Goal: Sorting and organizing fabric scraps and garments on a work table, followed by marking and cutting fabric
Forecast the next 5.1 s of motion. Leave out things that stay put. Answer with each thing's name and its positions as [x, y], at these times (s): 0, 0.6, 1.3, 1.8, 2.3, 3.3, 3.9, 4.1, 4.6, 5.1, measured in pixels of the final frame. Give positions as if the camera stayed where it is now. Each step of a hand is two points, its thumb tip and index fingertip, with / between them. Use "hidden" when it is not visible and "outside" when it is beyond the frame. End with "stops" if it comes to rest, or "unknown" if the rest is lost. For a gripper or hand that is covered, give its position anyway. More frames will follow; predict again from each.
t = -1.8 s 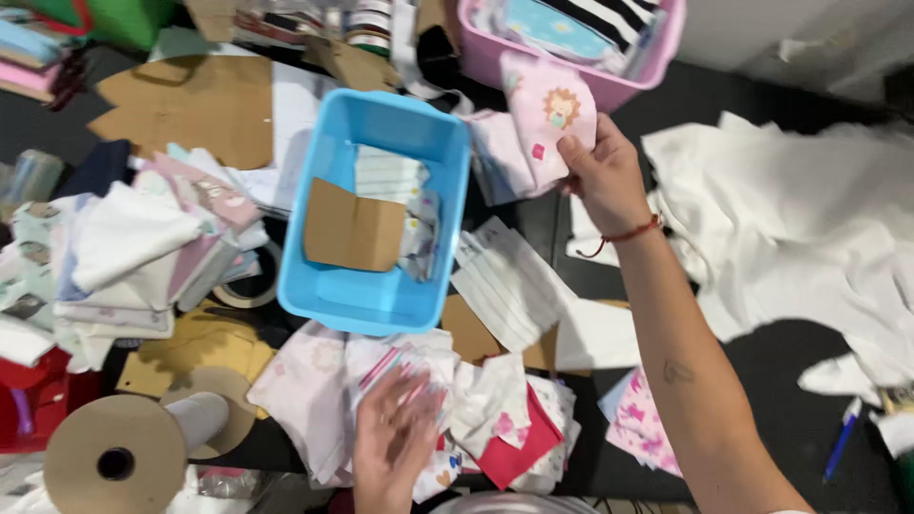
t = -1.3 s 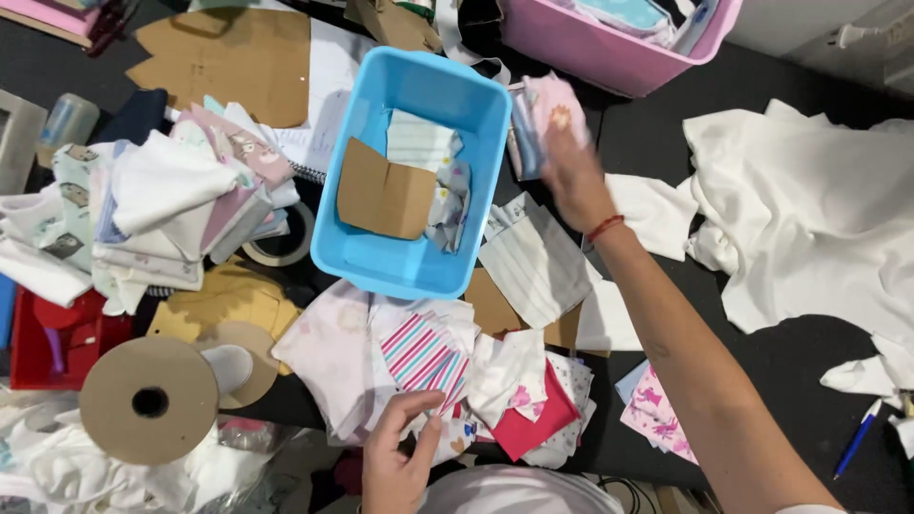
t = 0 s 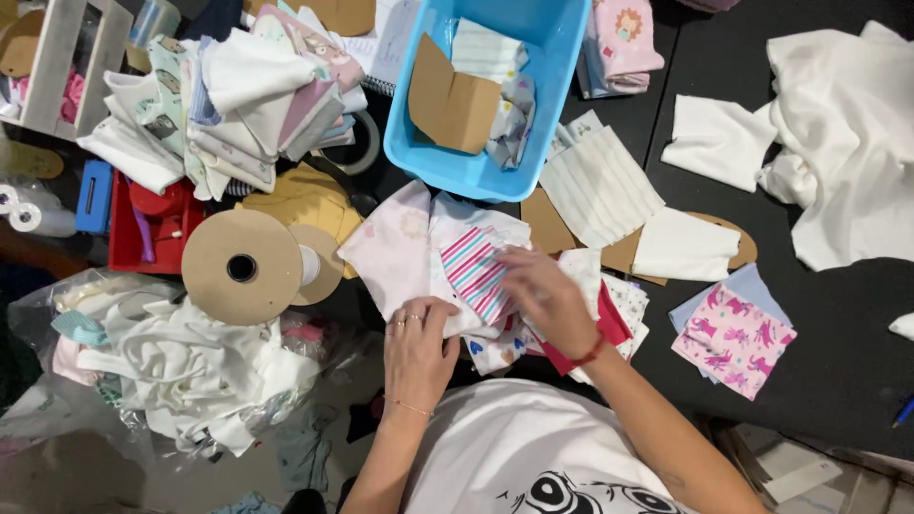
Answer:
pink and teal striped fabric piece: [474, 271] [511, 274] [580, 291] stops
stack of pale and red fabric pieces: [460, 250] [460, 250] [460, 250] [460, 250] [427, 260] [462, 252] [457, 259] [418, 234] [406, 226] [428, 243]
small plain white fabric piece: hidden hidden hidden hidden hidden hidden hidden hidden [427, 280] [458, 285]
left hand: [454, 337]/[454, 313] [448, 337]/[461, 323] [467, 348]/[467, 332] [480, 337]/[488, 298] [408, 263]/[381, 239] [475, 304]/[473, 296] [453, 305]/[455, 302] [419, 280]/[421, 268] [405, 258]/[406, 262] [454, 310]/[424, 281]
right hand: [501, 284]/[498, 281] [553, 280]/[535, 277] [576, 334]/[567, 323] [638, 328]/[633, 318] [520, 319]/[515, 299] [502, 296]/[494, 292] [510, 303]/[506, 283] [518, 302]/[515, 289] [515, 311]/[506, 299] [463, 307]/[464, 273]

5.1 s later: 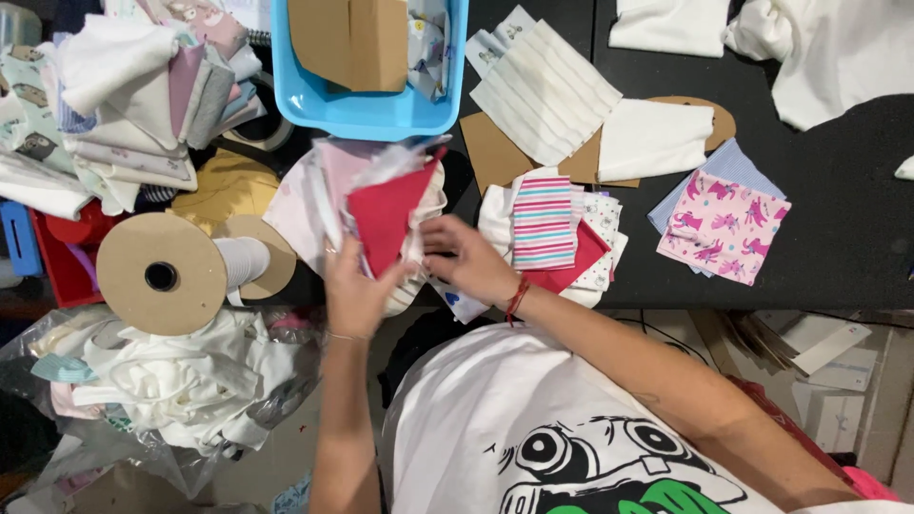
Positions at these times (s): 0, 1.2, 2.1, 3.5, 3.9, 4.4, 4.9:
stack of pale and red fabric pieces: [383, 203] [290, 192] [295, 190] [363, 201] [359, 200] [334, 198] [395, 216]
beige-striped fabric with black layer: [423, 236] [416, 251] outside [410, 41] stops
small plain white fabric piece: [414, 240] [342, 216] [344, 216] [410, 230] [421, 236] [419, 231] [490, 194]
left hand: [416, 267]/[377, 244] [329, 236]/[269, 214] [322, 240]/[278, 220] [383, 258]/[376, 258] [352, 235]/[356, 246] [328, 228]/[326, 225] [427, 268]/[428, 241]
right hand: [423, 262]/[418, 226] [411, 246]/[446, 249] outside [392, 199]/[420, 212] [431, 237]/[433, 219] [432, 243]/[438, 231] [482, 258]/[493, 236]

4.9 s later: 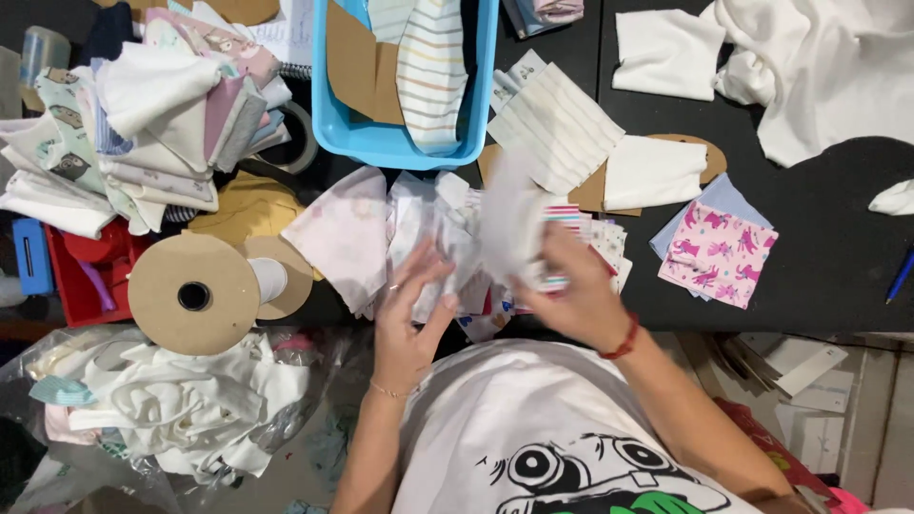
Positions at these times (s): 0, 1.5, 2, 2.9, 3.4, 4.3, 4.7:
small plain white fabric piece: [511, 221] [555, 229] stops
left hand: [453, 290]/[454, 264] [412, 278]/[407, 241] [474, 300]/[459, 280] [461, 295]/[455, 293] [483, 288]/[469, 249] [464, 259]/[465, 261] [461, 258]/[468, 259]
right hand: [505, 280]/[517, 260] [493, 279]/[485, 266] [494, 275]/[484, 264] [508, 265]/[504, 244] [478, 260]/[482, 268] [472, 267]/[477, 257] [473, 261]/[477, 259]

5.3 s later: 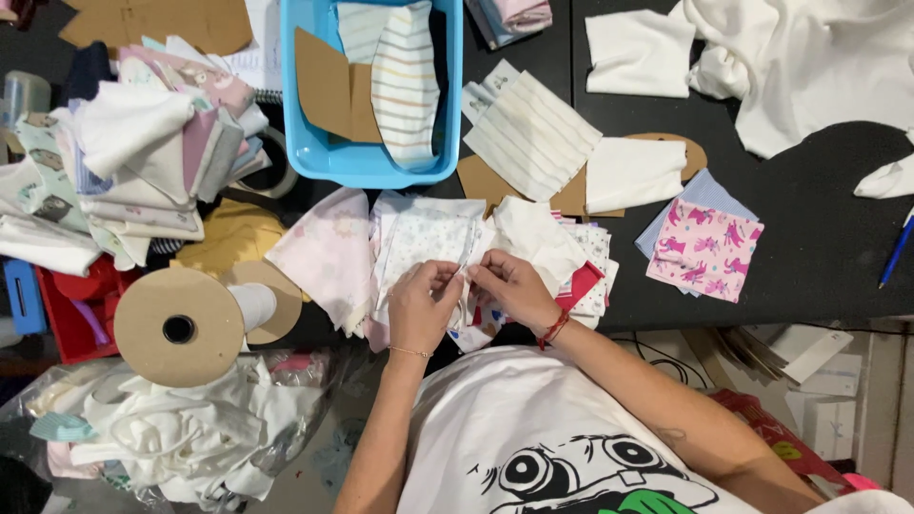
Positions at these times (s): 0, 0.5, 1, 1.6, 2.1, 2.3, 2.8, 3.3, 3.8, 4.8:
white speckled fabric squares: [433, 250] [435, 248] [433, 251] [434, 268] [440, 265] [444, 266] [521, 244] [616, 193] [582, 241] [558, 230]
pale pink animal-print fabric piece: [326, 254] [326, 254] [326, 254] [327, 248] [341, 255] [370, 275] [400, 281] [425, 295] [478, 252] [621, 251]
left hand: [461, 279]/[457, 274] [469, 289]/[454, 274] [456, 281]/[455, 276] [363, 299]/[357, 266] [308, 292]/[327, 267] [332, 292]/[331, 295] [322, 297]/[343, 260] [386, 300]/[394, 285] [414, 264]/[448, 238] [609, 248]/[597, 211]
right hand: [469, 269]/[472, 281] [470, 268]/[473, 280] [469, 269]/[474, 277] [468, 274]/[469, 268] [470, 272]/[472, 268] [469, 272]/[473, 270] [520, 265]/[513, 257] [664, 191]/[649, 153] [629, 255]/[597, 208] [617, 235]/[584, 233]

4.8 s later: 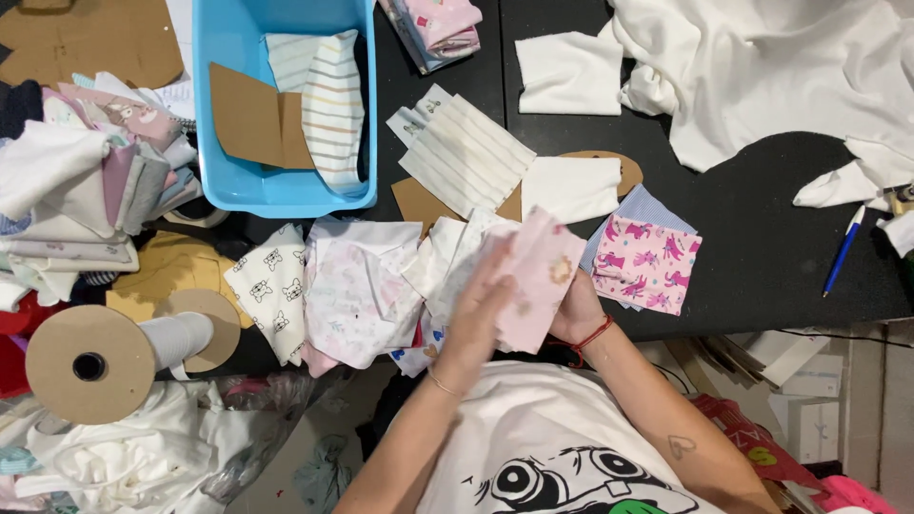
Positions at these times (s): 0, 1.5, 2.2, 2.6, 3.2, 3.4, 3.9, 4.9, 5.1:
white speckled fabric squares: [488, 254] [558, 282] [516, 256] [492, 241] [584, 229] [777, 232] [742, 225] [725, 239] [725, 239]
pale pink animal-print fabric piece: [534, 278] [519, 240] [522, 271] [515, 287] [586, 294] [762, 298] [760, 273] [742, 277] [742, 277]
cream dog-print fabric piece: [271, 290] [271, 290] [271, 290] [271, 290] [271, 290] [271, 290] [271, 290] [357, 282] [363, 283]
left hand: [511, 279]/[507, 241] [552, 275]/[582, 229] [572, 321]/[617, 283] [514, 305]/[534, 254] [485, 311]/[475, 261] [483, 310]/[483, 274] [490, 346]/[506, 345] [380, 352]/[350, 330] [383, 337]/[345, 308]
right hand: [545, 258]/[514, 257] [542, 264]/[513, 258] [540, 264]/[521, 259] [547, 270]/[528, 266] [605, 282]/[600, 264] [777, 293]/[775, 270] [715, 263]/[739, 239] [400, 282]/[395, 288] [402, 285]/[398, 290]

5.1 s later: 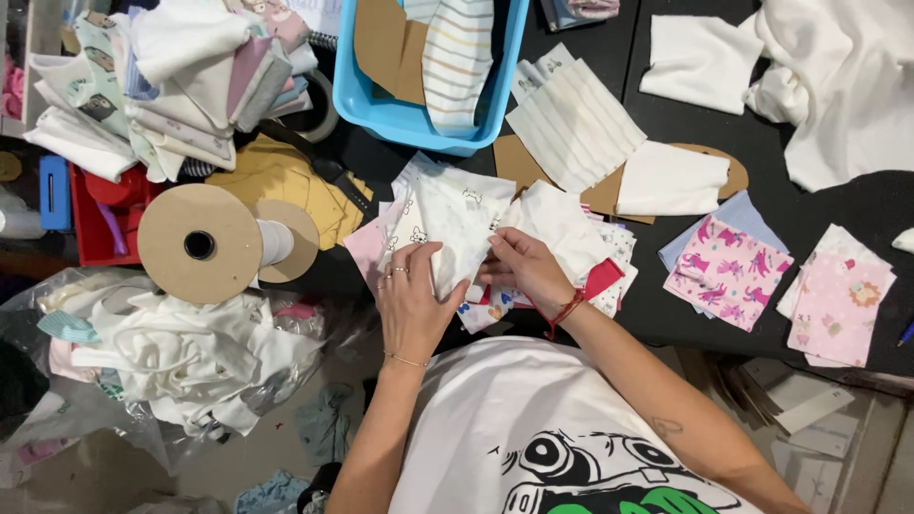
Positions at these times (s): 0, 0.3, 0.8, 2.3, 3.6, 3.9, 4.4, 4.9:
cream dog-print fabric piece: [448, 228] [445, 227] [454, 217] [458, 208] [458, 208] [458, 208] [458, 208] [462, 217]
white fabric with blue stars: [452, 251] [445, 251] [433, 250] [467, 268] [470, 251] [526, 203] [599, 145] [614, 146]
left hand: [464, 285]/[437, 246] [457, 279]/[445, 273] [413, 273]/[406, 276] [431, 291]/[426, 275] [438, 295]/[442, 279] [434, 249]/[447, 231] [462, 295]/[461, 256] [449, 256]/[456, 252]
right hand: [492, 238]/[483, 242] [488, 238]/[488, 248] [491, 237]/[493, 245] [509, 276]/[526, 282] [482, 303]/[492, 216] [562, 205]/[559, 189] [584, 198]/[574, 174] [482, 281]/[475, 223]

